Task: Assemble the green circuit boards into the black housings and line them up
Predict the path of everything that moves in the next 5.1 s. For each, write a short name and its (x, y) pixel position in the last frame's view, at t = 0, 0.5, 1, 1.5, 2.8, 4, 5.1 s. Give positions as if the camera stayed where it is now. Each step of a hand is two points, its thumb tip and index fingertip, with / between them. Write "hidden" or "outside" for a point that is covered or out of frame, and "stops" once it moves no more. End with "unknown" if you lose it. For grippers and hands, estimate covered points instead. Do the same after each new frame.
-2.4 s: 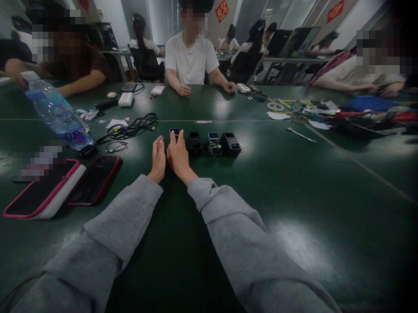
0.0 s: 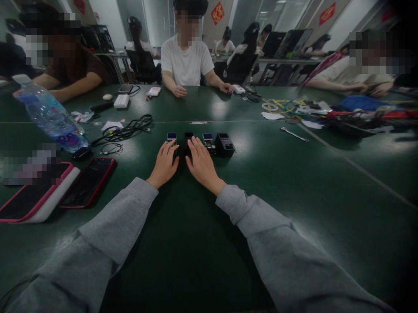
left hand: (177, 157)/(179, 146) (187, 164)/(194, 154) (188, 165)/(195, 156) (188, 166)/(196, 156) (170, 150)/(166, 141) (179, 157)/(171, 143) (177, 157)/(171, 144)
right hand: (190, 156)/(188, 141) (207, 157)/(206, 145) (207, 157)/(206, 144) (206, 157)/(206, 144) (207, 157)/(204, 141) (191, 174)/(188, 163) (193, 173)/(189, 156)

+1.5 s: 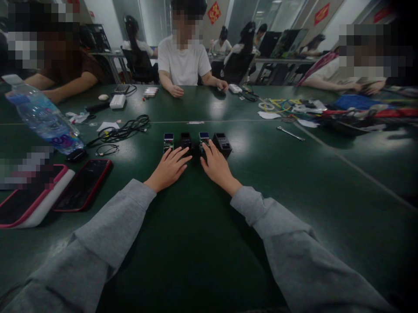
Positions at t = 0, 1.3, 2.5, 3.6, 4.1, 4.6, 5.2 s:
left hand: (185, 166)/(193, 157) (166, 151)/(163, 142) (176, 158)/(168, 143) (174, 157)/(168, 144) (174, 158)/(170, 145) (175, 157)/(170, 145) (157, 153)/(157, 147)
right hand: (203, 157)/(203, 144) (204, 157)/(201, 142) (188, 175)/(185, 163) (190, 173)/(186, 156) (190, 173)/(185, 157) (190, 172)/(185, 157) (220, 145)/(224, 135)

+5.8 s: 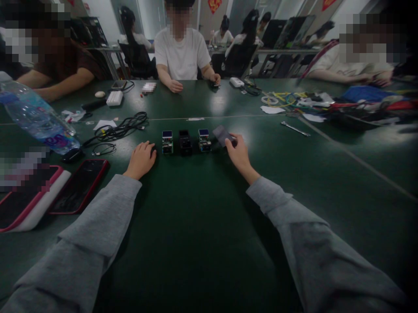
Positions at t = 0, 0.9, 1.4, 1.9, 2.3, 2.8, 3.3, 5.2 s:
black plastic housing: (223, 137) (222, 140) (271, 164) (392, 224) (392, 224) (392, 224) (392, 224) hidden

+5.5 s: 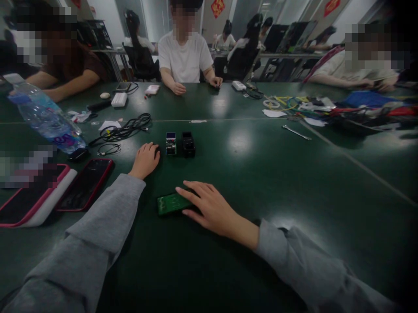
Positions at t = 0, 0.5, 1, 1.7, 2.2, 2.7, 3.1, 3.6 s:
black plastic housing: (175, 203) (150, 215) stops
black plastic housing: (188, 144) (188, 144) (192, 149) (198, 147) (245, 196) (372, 230) stops
green circuit board with display: (172, 203) (148, 214) stops
right hand: (188, 207)/(180, 186) (189, 162)/(186, 146) (196, 156)/(197, 150) (202, 149)/(205, 143) (259, 207)/(261, 184) (298, 185)/(313, 161) (169, 164)/(161, 151) (184, 149)/(185, 146)

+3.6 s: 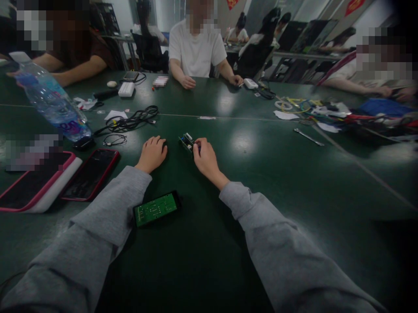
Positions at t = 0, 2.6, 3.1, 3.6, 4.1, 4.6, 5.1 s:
black plastic housing: (157, 210) (157, 210) (157, 210) (157, 210) (206, 148) (210, 145) (210, 147)
black plastic housing: (397, 245) hidden (261, 159) (180, 128) (181, 128) (187, 141) (189, 143)
green circuit board with display: (156, 210) (156, 210) (156, 210) (156, 210) (206, 143) (210, 141) (211, 143)
green circuit board with display: (187, 143) hidden (265, 154) (180, 125) (180, 125) (186, 137) (189, 140)
left hand: (166, 147)/(165, 141) (166, 147)/(165, 140) (166, 147)/(165, 141) (166, 147)/(165, 140) (180, 143)/(183, 131) (184, 149)/(191, 152) (199, 166)/(203, 151)

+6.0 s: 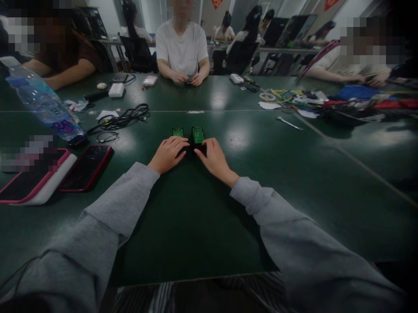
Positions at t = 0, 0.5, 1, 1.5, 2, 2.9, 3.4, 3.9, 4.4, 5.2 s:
black plastic housing: (199, 139) (197, 138) (196, 142) (196, 141) (193, 142) (190, 143) (190, 144) (190, 145) (190, 145) (194, 145)
black plastic housing: (178, 136) (179, 135) (178, 134) (168, 131) stops
green circuit board with display: (198, 135) (197, 134) (195, 139) (197, 138) (193, 141) (190, 146) (189, 146) (189, 147) (189, 147) (192, 149)
green circuit board with display: (178, 133) (179, 133) (178, 133) (167, 129) stops
left hand: (185, 152)/(190, 146) (186, 152)/(190, 146) (186, 151)/(190, 146) (175, 146)/(181, 142) (171, 146)/(178, 141) (178, 144)/(179, 141) (178, 145)/(179, 142) (178, 145)/(178, 144) stops
right hand: (197, 150)/(201, 146) (194, 149)/(198, 146) (194, 149)/(203, 149) (198, 149)/(203, 136) (199, 152)/(197, 137) (197, 155)/(192, 142) (196, 156)/(192, 142) (195, 156)/(192, 143) (195, 156)/(191, 143) (197, 153)/(197, 140)

